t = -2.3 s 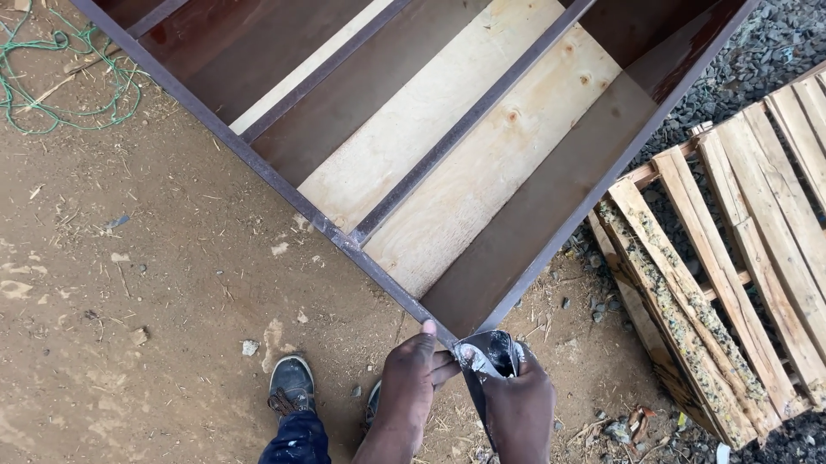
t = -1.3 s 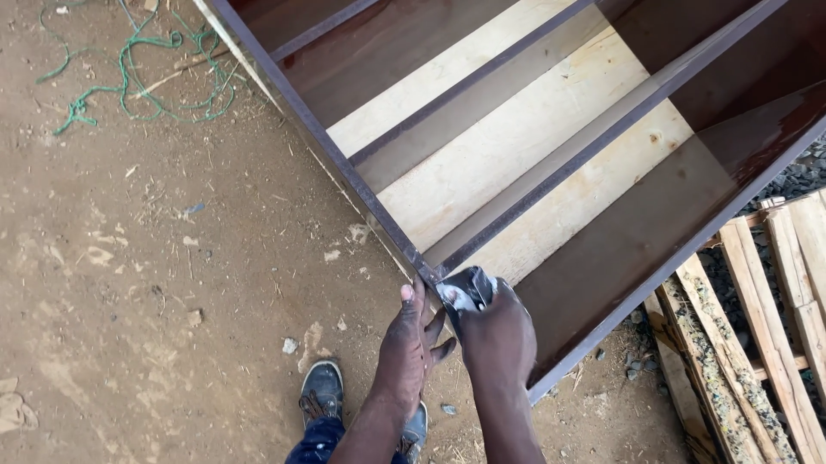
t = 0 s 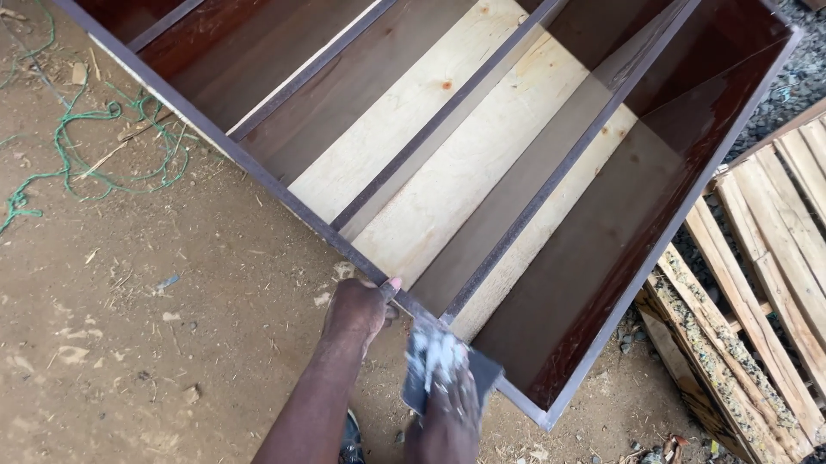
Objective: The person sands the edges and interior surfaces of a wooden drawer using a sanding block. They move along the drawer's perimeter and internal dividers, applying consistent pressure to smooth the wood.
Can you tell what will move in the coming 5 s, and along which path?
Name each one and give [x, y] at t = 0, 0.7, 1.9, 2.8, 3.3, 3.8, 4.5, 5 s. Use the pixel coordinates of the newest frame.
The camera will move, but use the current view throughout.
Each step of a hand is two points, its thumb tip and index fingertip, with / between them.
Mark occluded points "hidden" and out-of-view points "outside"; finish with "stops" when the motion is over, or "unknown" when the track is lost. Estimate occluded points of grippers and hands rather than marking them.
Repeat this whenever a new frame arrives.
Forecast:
dark grey sandpaper sheet: [448, 370] [463, 371] [466, 375] [460, 369] [457, 323] [467, 334] [452, 312] [463, 331]
left hand: [404, 279]/[398, 292] [470, 285]/[441, 312] [475, 254]/[445, 305] [476, 248]/[443, 311] [479, 242]/[439, 305] [475, 246]/[442, 311] stops
right hand: [421, 397]/[437, 350] [439, 401]/[455, 354] [440, 401]/[458, 358] [455, 409]/[466, 356] [441, 321]/[463, 324] [450, 324]/[464, 321] [444, 316]/[456, 307] [446, 325]/[467, 343]

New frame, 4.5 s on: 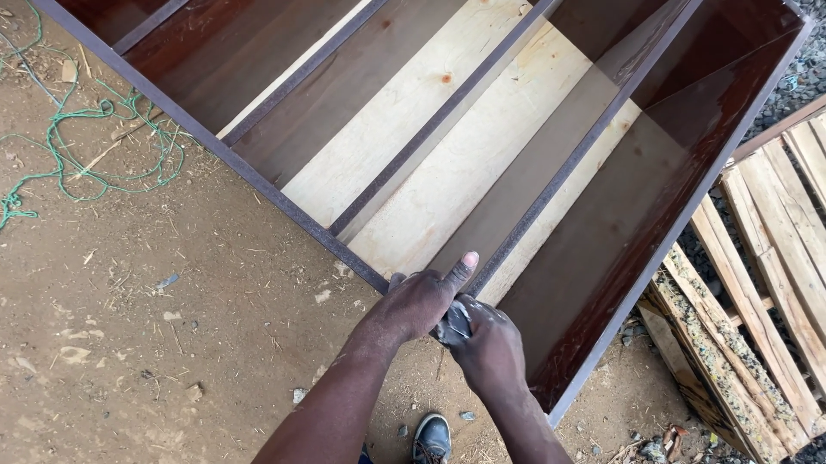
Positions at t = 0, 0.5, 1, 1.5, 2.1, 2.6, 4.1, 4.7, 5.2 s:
dark grey sandpaper sheet: [454, 322] [466, 341] [455, 324] [504, 284] [524, 257] [513, 276] [492, 305] [534, 262] [505, 281]
left hand: [480, 255]/[450, 325] [478, 259]/[447, 327] [469, 253]/[452, 307] [466, 253]/[459, 277] [470, 254]/[462, 268] [405, 316]/[389, 300] [442, 336]/[417, 321] [446, 326]/[421, 302] [433, 246]/[436, 239]
right hand: [446, 326]/[458, 316] [449, 335]/[470, 353] [451, 336]/[465, 343] [486, 303]/[497, 308] [512, 252]/[520, 251] [515, 329]/[489, 311] [472, 314]/[479, 321] [531, 274]/[533, 256] [527, 301]/[501, 278]

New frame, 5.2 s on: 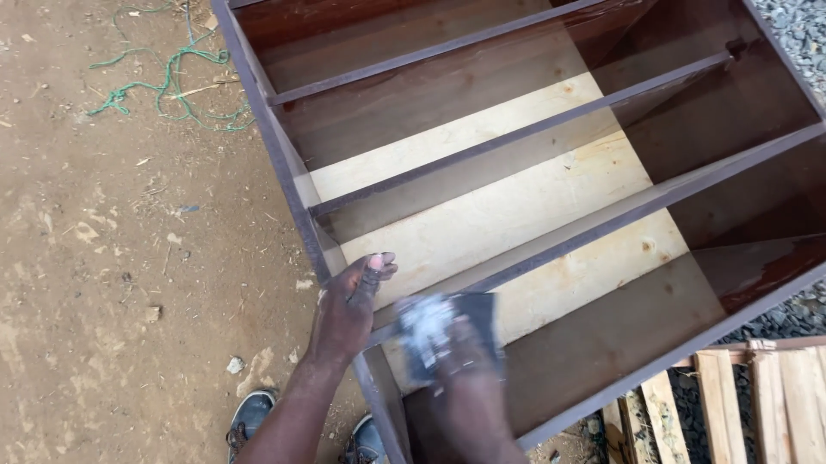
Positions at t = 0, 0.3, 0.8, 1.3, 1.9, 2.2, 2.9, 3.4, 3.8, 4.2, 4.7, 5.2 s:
dark grey sandpaper sheet: [448, 335] [428, 360] [452, 325] [451, 354] [508, 308] [494, 309] [417, 332] [459, 320] [517, 342] [549, 277] [491, 322] [620, 275]
left hand: [372, 254]/[391, 258] [397, 262]/[414, 279] [368, 254]/[405, 270] [427, 289]/[402, 319] [418, 253]/[455, 292] [417, 240]/[464, 290] [462, 209]/[473, 273] [457, 204]/[461, 261] [533, 195]/[524, 229] [551, 177]/[538, 246] [560, 181]/[538, 206] [589, 229]/[577, 250]
right hand: [462, 367]/[444, 329] [443, 367]/[431, 338] [453, 362]/[447, 327] [408, 358]/[419, 344] [492, 290]/[490, 304] [473, 302]/[485, 313] [439, 292]/[444, 293] [471, 327]/[465, 311] [521, 363]/[523, 321] [559, 305]/[541, 274] [498, 325]/[484, 307] [628, 309]/[631, 263]

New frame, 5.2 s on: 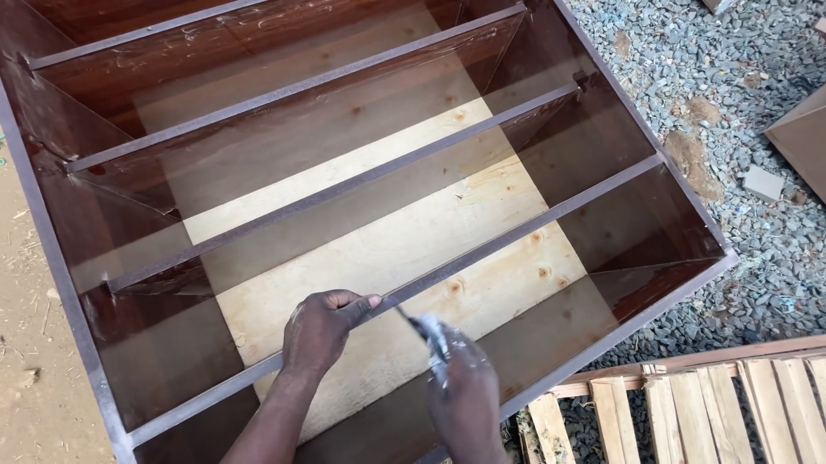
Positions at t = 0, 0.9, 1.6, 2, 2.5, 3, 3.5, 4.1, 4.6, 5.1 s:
dark grey sandpaper sheet: [430, 336] [426, 309] [373, 340] [379, 342] [377, 340] [290, 380] [412, 304] [506, 268] [461, 289] [421, 328]
left hand: [379, 296]/[374, 317] [330, 283]/[344, 280] [294, 251]/[336, 295] [318, 251]/[345, 310] [307, 241]/[341, 299] [288, 242]/[337, 307] [301, 243]/[343, 302] [416, 192]/[438, 244] [453, 172]/[455, 240] [445, 193]/[453, 245]
right hand: [438, 372]/[438, 323] [394, 337]/[409, 285] [348, 376]/[344, 332] [350, 375]/[339, 349] [338, 373]/[328, 347] [290, 405]/[274, 379] [392, 336]/[383, 310] [475, 287]/[470, 267] [455, 312]/[441, 298] [425, 324]/[424, 312]

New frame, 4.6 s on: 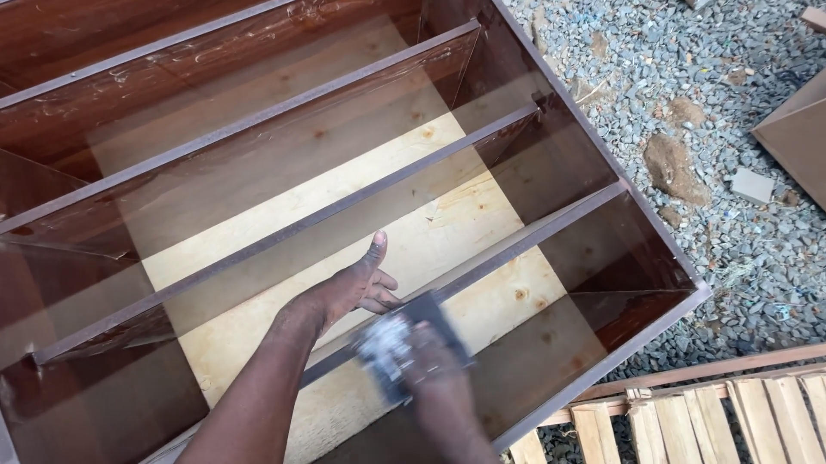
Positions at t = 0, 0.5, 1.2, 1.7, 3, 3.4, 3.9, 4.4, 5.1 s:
dark grey sandpaper sheet: [409, 345] [368, 390] [416, 356] [476, 298] [371, 361] [355, 375] [480, 301] [487, 302] [517, 275]
left hand: [379, 234]/[401, 293] [372, 257]/[397, 299] [342, 262]/[365, 318] [374, 387]/[348, 340] [272, 422]/[253, 386] [297, 354]/[281, 335] [411, 234]/[435, 259] [428, 246]/[447, 275] [433, 255]/[448, 270]
right hand: [404, 371]/[387, 357] [372, 386]/[371, 372] [381, 376]/[378, 359] [471, 328]/[455, 295] [379, 408]/[345, 376] [339, 418]/[322, 363] [484, 328]/[462, 301] [485, 286]/[487, 286] [512, 257]/[522, 262]

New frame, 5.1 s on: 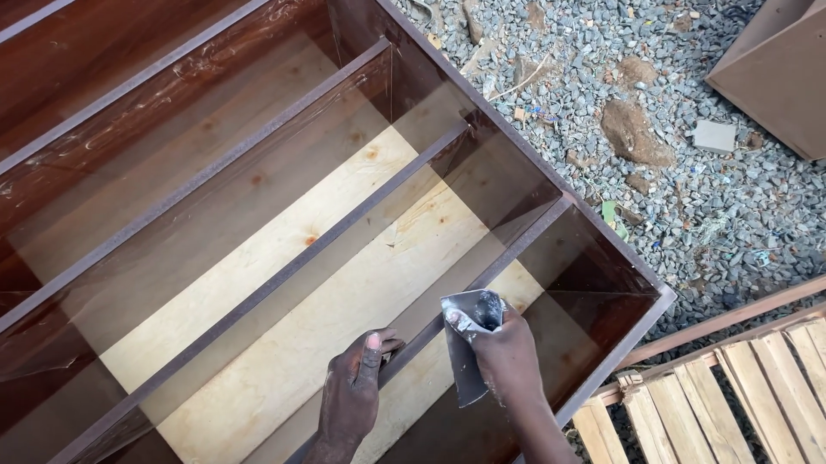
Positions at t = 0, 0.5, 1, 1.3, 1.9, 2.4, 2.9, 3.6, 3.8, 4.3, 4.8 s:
dark grey sandpaper sheet: [470, 333] [401, 391] [394, 397] [393, 403] [429, 375] [442, 353] [516, 280] [568, 234] [535, 259] [566, 231] [575, 215]
left hand: [373, 336]/[400, 335] [367, 336]/[399, 337] [370, 344]/[401, 338] [368, 344]/[399, 338] [382, 349]/[403, 342] [387, 346]/[406, 341] [460, 284]/[468, 287] [502, 251]/[501, 250] [500, 251]/[503, 251] [500, 249]/[499, 252] [526, 221]/[525, 228]
right hand: [460, 317]/[475, 313] [387, 370]/[392, 364] [389, 381]/[398, 373] [378, 376]/[384, 377] [480, 299]/[488, 300] [434, 345]/[440, 330] [509, 258]/[509, 259] [552, 220]/[560, 215] [503, 269]/[508, 265] [566, 204]/[564, 206] [557, 218]/[563, 241]

